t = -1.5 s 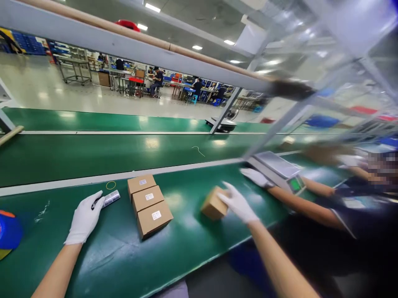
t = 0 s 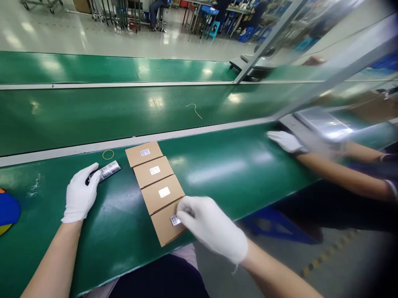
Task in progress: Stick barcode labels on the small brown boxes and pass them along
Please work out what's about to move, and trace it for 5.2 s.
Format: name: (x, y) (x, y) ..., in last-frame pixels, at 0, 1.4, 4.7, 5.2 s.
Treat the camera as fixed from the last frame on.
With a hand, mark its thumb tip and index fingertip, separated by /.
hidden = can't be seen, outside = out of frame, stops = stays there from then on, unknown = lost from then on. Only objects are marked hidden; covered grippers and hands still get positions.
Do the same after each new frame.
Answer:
small brown box: (144, 154) (131, 190) outside outside
small brown box: (153, 171) (153, 197) outside outside
small brown box: (162, 194) (175, 204) outside outside
small brown box: (169, 223) (200, 224) outside outside
small barcode label: (175, 220) (200, 215) hidden hidden
right hand: (182, 213)/(185, 222) (195, 220)/(189, 214) outside unknown

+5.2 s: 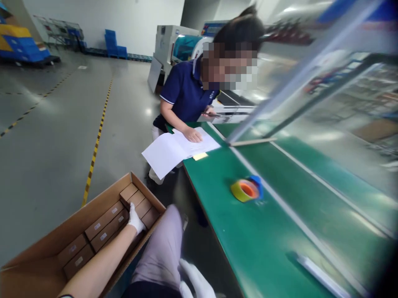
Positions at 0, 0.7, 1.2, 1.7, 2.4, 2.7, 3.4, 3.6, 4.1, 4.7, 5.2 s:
curled barcode label sheet: (317, 272) (317, 272) outside outside outside outside outside outside outside outside outside
left hand: (144, 201)/(146, 203) (321, 288)/(319, 275) outside outside outside outside outside outside outside outside outside

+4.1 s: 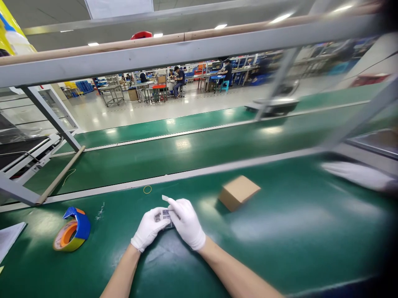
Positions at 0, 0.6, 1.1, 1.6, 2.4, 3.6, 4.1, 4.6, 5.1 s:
small brown box: (239, 192) (239, 192) (212, 241) (191, 274) (191, 274) (184, 228) stops
small brown box: hidden outside outside outside outside outside outside (275, 183) (219, 267)
curled barcode label sheet: (166, 219) (163, 214) (157, 210) (156, 207) (156, 207) (151, 206) stops
small barcode label: hidden hidden hidden (208, 272) (202, 279) (186, 224) stops
small barcode label: (165, 198) (211, 166) (223, 192) (195, 237) (190, 244) (196, 200) (217, 221) (281, 153) (246, 186)
left hand: (171, 221)/(171, 213) (159, 210)/(158, 203) (151, 207)/(151, 201) (152, 208)/(150, 200) (153, 207)/(150, 200) (144, 204)/(142, 196) unknown
right hand: (173, 209)/(165, 198) (212, 195)/(213, 172) (219, 227)/(225, 195) (212, 256)/(200, 241) (209, 263)/(193, 251) (189, 231)/(200, 206) (221, 242)/(218, 222) (275, 163)/(276, 159) (239, 249)/(238, 224)

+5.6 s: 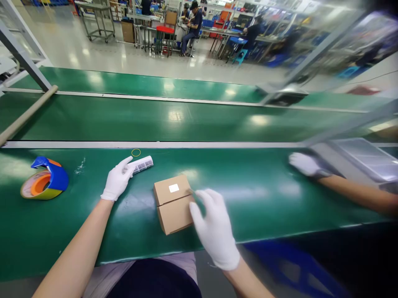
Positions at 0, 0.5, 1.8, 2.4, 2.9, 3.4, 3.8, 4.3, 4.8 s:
small brown box: (172, 190) (172, 190) (165, 180) (169, 155) (183, 149) stops
small brown box: (177, 214) (176, 215) (165, 200) (172, 171) (190, 165) stops
curled barcode label sheet: (141, 165) (142, 164) (141, 165) (137, 162) (139, 174) (144, 177) (146, 179) (146, 181) (145, 172)
small barcode label: (192, 192) (181, 216) hidden hidden (192, 161) stops
left hand: (134, 166)/(132, 158) (135, 166)/(132, 158) (132, 166)/(132, 158) (128, 164)/(130, 157) (134, 170)/(138, 165) (142, 174)/(143, 169) (143, 174)/(143, 171) (143, 173)/(140, 174) (138, 167)/(138, 166)
right hand: (196, 202)/(195, 194) (187, 208)/(189, 217) (164, 192)/(166, 174) (167, 155)/(175, 144) (147, 171)/(146, 161) (151, 172)/(149, 168) (151, 174)/(149, 173) (151, 174)/(152, 176) (157, 167)/(154, 163)

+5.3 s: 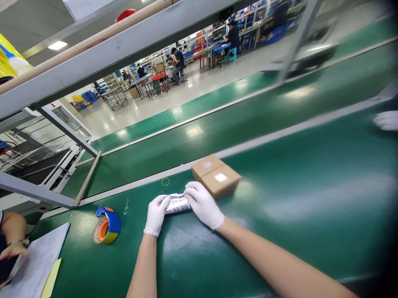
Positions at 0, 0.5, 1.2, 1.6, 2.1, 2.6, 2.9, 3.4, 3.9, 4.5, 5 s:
small brown box: hidden hidden hidden hidden hidden hidden hidden hidden outside outside (281, 212)
curled barcode label sheet: (177, 204) (181, 206) (180, 207) (183, 213) (179, 206) (168, 197) (166, 194) (167, 194) (166, 194) (167, 197) (167, 198)
small barcode label: hidden (179, 186) (177, 189) (176, 187) (176, 188) (184, 180) (183, 181) (182, 182) (181, 183) (282, 117) (289, 166)
left hand: (170, 197)/(172, 198) (176, 200)/(178, 201) (175, 199)/(179, 201) (183, 206)/(184, 202) (179, 204)/(178, 197) (159, 198)/(161, 192) (156, 196)/(155, 189) (156, 195)/(156, 189) (157, 195)/(157, 190) (158, 195)/(158, 192) (158, 197)/(158, 193)
right hand: (188, 193)/(185, 197) (189, 197)/(179, 186) (187, 195)/(176, 188) (187, 198)/(174, 187) (185, 200)/(178, 188) (187, 191)/(182, 185) (187, 191)/(184, 183) (186, 193)/(183, 184) (186, 195)/(182, 185) (279, 146)/(273, 126) (286, 188)/(290, 161)

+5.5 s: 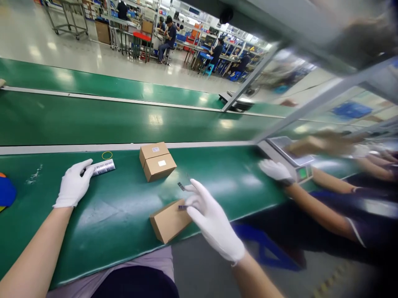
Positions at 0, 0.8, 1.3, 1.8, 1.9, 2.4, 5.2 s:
small brown box: (170, 221) (170, 221) (168, 219) (173, 212) (186, 209) (187, 215) (89, 200)
small barcode label: (182, 208) (176, 218) (175, 214) (185, 205) hidden hidden (90, 195)
small barcode label: (182, 186) (170, 193) hidden hidden hidden (170, 192) (189, 206)
small barcode label: hidden hidden (171, 184) (197, 183) (202, 182) (186, 188) (188, 181)
left hand: (93, 166)/(92, 162) (93, 167)/(91, 161) (94, 165)/(92, 161) (93, 165)/(92, 161) (93, 165)/(93, 162) (116, 185)/(118, 173) (88, 211)/(74, 196)
right hand: (190, 205)/(191, 181) (184, 211)/(173, 188) (184, 210)/(176, 180) (173, 216)/(192, 188) (198, 204)/(201, 185) (213, 203)/(188, 190) (195, 200)/(191, 184)

